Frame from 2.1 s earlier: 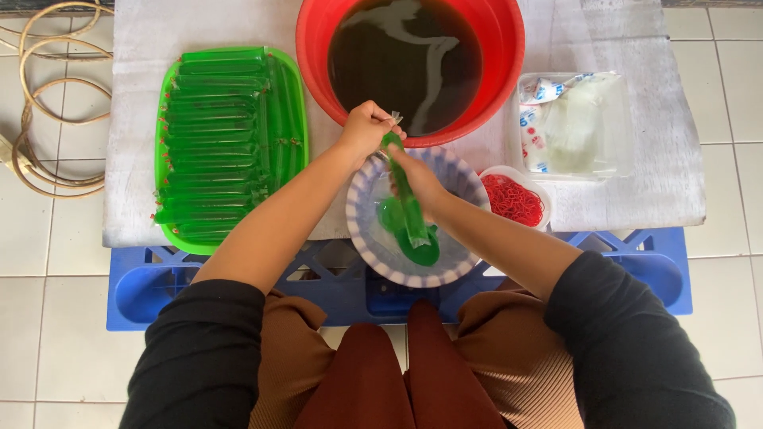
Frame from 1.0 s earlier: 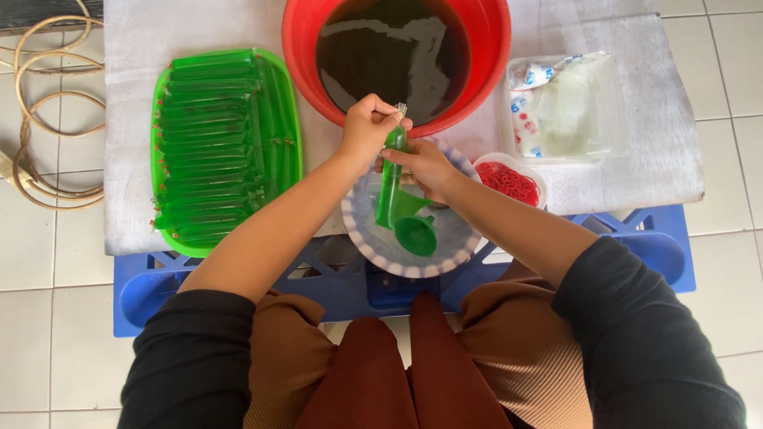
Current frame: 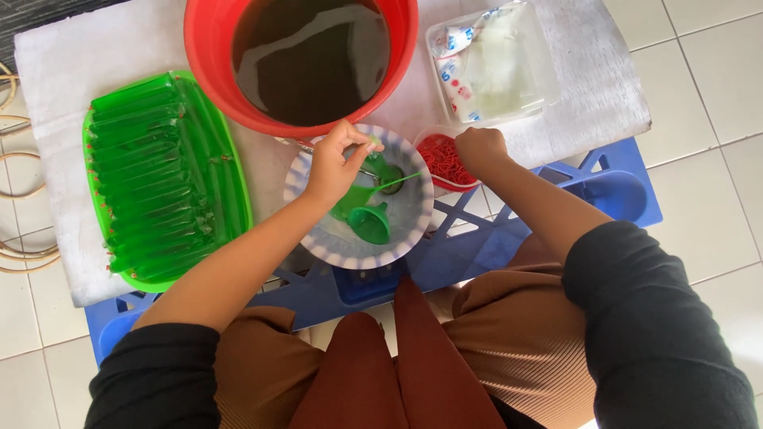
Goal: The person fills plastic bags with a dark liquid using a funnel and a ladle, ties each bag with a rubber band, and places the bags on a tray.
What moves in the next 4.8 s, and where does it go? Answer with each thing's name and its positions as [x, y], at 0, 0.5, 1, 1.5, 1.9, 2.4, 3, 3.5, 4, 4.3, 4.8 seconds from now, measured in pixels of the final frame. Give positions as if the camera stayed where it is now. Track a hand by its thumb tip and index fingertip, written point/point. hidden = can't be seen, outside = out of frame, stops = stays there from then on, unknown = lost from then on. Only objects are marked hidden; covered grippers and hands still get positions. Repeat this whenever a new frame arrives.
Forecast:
plastic tube bag of green liquid: [380, 164] [377, 160] [377, 162] [377, 164] [377, 163] [384, 167] [381, 167] [376, 164] [387, 218] [235, 205] [263, 126]
red rubber band: hidden hidden hidden hidden [472, 146] [413, 126] [389, 145] [384, 141] [354, 167] [281, 154] [274, 152]
left hand: [374, 144]/[368, 143] [372, 141]/[359, 131] [375, 144]/[373, 137] [377, 148]/[376, 142] [375, 144]/[371, 133] [385, 145]/[383, 128] [383, 146]/[378, 129] [372, 135]/[361, 127] [358, 192]/[334, 153] [268, 164]/[251, 146] [264, 152]/[249, 137]
right hand: [471, 155]/[473, 158] [473, 146]/[471, 147] [480, 152]/[472, 152] [481, 157]/[481, 160] [480, 152]/[477, 147] [419, 125]/[422, 124] [388, 144]/[388, 145] [400, 136]/[408, 141] [300, 226]/[312, 220] [343, 160]/[346, 175] [322, 178]/[325, 190]

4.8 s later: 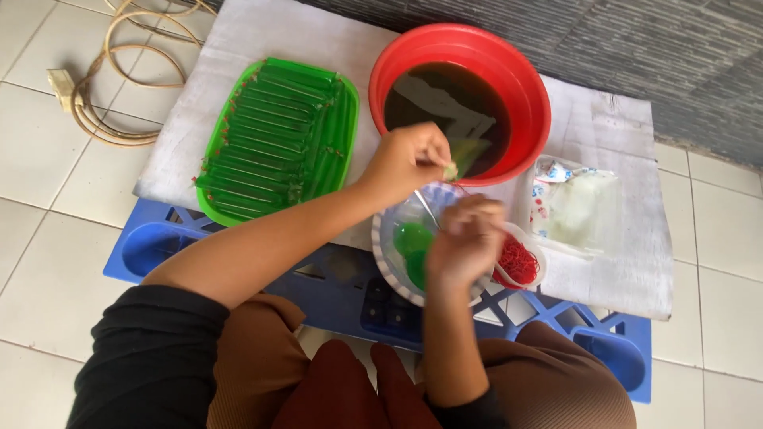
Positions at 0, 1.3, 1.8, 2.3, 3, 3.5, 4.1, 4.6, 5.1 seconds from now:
plastic tube bag of green liquid: [465, 155] [428, 240] [426, 232] [425, 232] [421, 236] [420, 240] [427, 243] stops
red rubber band: [451, 175] [446, 210] [441, 213] [438, 212] [438, 228] [426, 228] [434, 228] [432, 215] [434, 218]
left hand: [449, 171]/[449, 156] [450, 213]/[441, 199] [443, 207]/[431, 197] [435, 209]/[459, 204] [439, 229]/[439, 232] [423, 221]/[424, 223] [427, 234]/[419, 244] [429, 214]/[435, 198] [435, 215]/[439, 203]
right hand: [474, 212]/[470, 221] [450, 212]/[464, 195] [437, 218]/[464, 196] [434, 217]/[455, 191] [436, 237]/[439, 223] [436, 230]/[435, 233] [440, 231]/[440, 232] [443, 225]/[442, 225] [438, 227]/[436, 229]

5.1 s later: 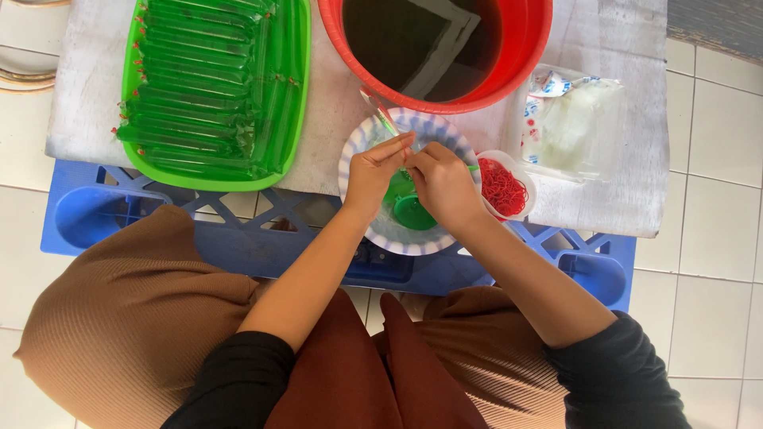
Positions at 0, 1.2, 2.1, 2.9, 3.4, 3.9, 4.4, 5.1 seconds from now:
plastic tube bag of green liquid: [402, 185] [404, 176] [397, 170] [381, 162] [295, 141] [274, 127] stops
red rubber band: [408, 156] [418, 158] [415, 158] [369, 124] hidden hidden hidden hidden
green plastic funnel: [412, 213] [412, 213] [412, 213] [412, 213] [412, 213] [412, 213] [412, 213] [458, 166]
clear plastic tube bag: hidden hidden hidden hidden hidden hidden [387, 210] [404, 201]
left hand: [408, 153]/[411, 138] [415, 154]/[409, 155] [418, 164]/[404, 156] [377, 135]/[366, 121] [262, 111]/[229, 93] [246, 120]/[227, 106] [386, 202]/[385, 188] [396, 195]/[389, 195]
right hand: [413, 166]/[411, 169] [439, 159]/[434, 161] [410, 163]/[416, 148] [402, 186]/[415, 144] [300, 154]/[301, 154] [299, 166]/[295, 150] [457, 226]/[448, 205] [465, 196]/[467, 173]

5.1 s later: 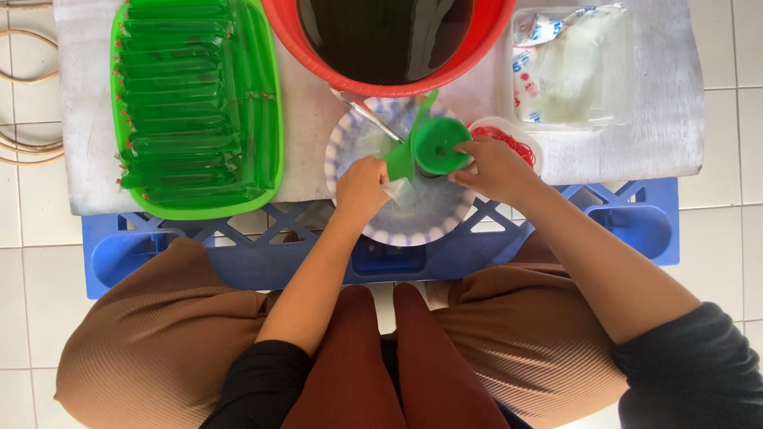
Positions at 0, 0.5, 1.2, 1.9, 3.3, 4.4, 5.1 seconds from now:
green plastic funnel: [441, 147] [420, 124] [443, 103] [485, 74] [427, 112] [415, 122] [364, 111]
clear plastic tube bag: [398, 192] [401, 171] [398, 174] [435, 87] [385, 147] [396, 160] [382, 179]
left hand: [389, 187]/[381, 189] [403, 155]/[397, 158] [383, 173]/[382, 178] [377, 193]/[370, 169] [405, 161]/[394, 160] [412, 164]/[385, 164] [377, 136]/[367, 126]
right hand: [457, 175]/[458, 150] [416, 179]/[431, 142] [454, 143]/[458, 118] [469, 110]/[497, 96] [441, 132]/[452, 130] [430, 142]/[438, 138] [419, 151]/[406, 132]

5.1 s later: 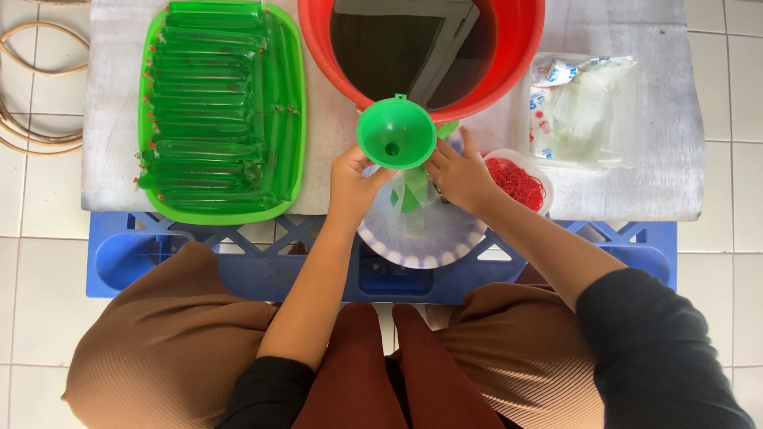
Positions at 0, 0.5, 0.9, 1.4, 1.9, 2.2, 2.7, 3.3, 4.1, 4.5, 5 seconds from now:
green plastic funnel: [396, 135] [377, 118] [379, 103] [403, 83] [411, 95] [409, 91] [390, 83] [406, 83] [399, 81] [392, 78] [403, 81]
green plastic ladle: [414, 187] [453, 185] [455, 66] [424, 51] [416, 54] [435, 37] [416, 70] [429, 25] [435, 58] [425, 67] [437, 16]
clear plastic tube bag: [405, 200] [386, 179] [393, 154] [397, 139] [393, 151] [390, 154] [375, 156] [384, 155] [387, 148] stops
left hand: [405, 159]/[396, 149] [383, 152]/[379, 145] [392, 129]/[389, 120] [403, 112]/[400, 96] [408, 116]/[404, 104] [406, 124]/[398, 111] [400, 118]/[389, 103] [407, 114]/[391, 94] [400, 115]/[362, 78] [395, 111]/[356, 74] [400, 113]/[367, 74]
right hand: [434, 175]/[423, 156] [476, 184]/[471, 184] [510, 61]/[503, 71] [463, 49]/[453, 53] [467, 46]/[460, 42] [475, 39]/[476, 34] [443, 69]/[442, 74] [483, 31]/[475, 29] [472, 49]/[469, 50] [458, 67]/[451, 73] [491, 18]/[482, 30]

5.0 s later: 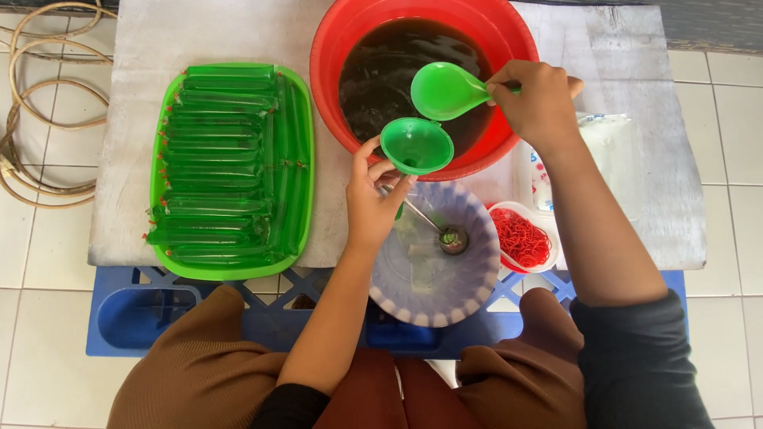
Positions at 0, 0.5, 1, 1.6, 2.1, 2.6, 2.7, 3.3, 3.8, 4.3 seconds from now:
green plastic funnel: [416, 147] [422, 155] [414, 152] [419, 155] [431, 166] [424, 162] [423, 163] [414, 159] [423, 170] [411, 160]
green plastic ladle: [448, 91] [442, 108] [434, 127] [444, 88] [439, 144] [442, 117] [443, 126] [435, 108] [444, 132] [448, 100]
left hand: [414, 176]/[381, 140] [417, 181]/[384, 139] [410, 182]/[375, 140] [415, 186]/[379, 143] [422, 186]/[389, 145] [418, 191]/[384, 149] [417, 191]/[385, 149] [413, 189]/[378, 148] [419, 190]/[385, 150] [410, 187]/[373, 147]
right hand: [497, 88]/[489, 98] [498, 89]/[488, 97] [462, 124]/[458, 126] [486, 89]/[486, 90] [492, 124]/[490, 123] [477, 111]/[477, 110] [472, 121]/[471, 117] [472, 107]/[469, 108] [501, 123]/[497, 120] [488, 103]/[488, 96]

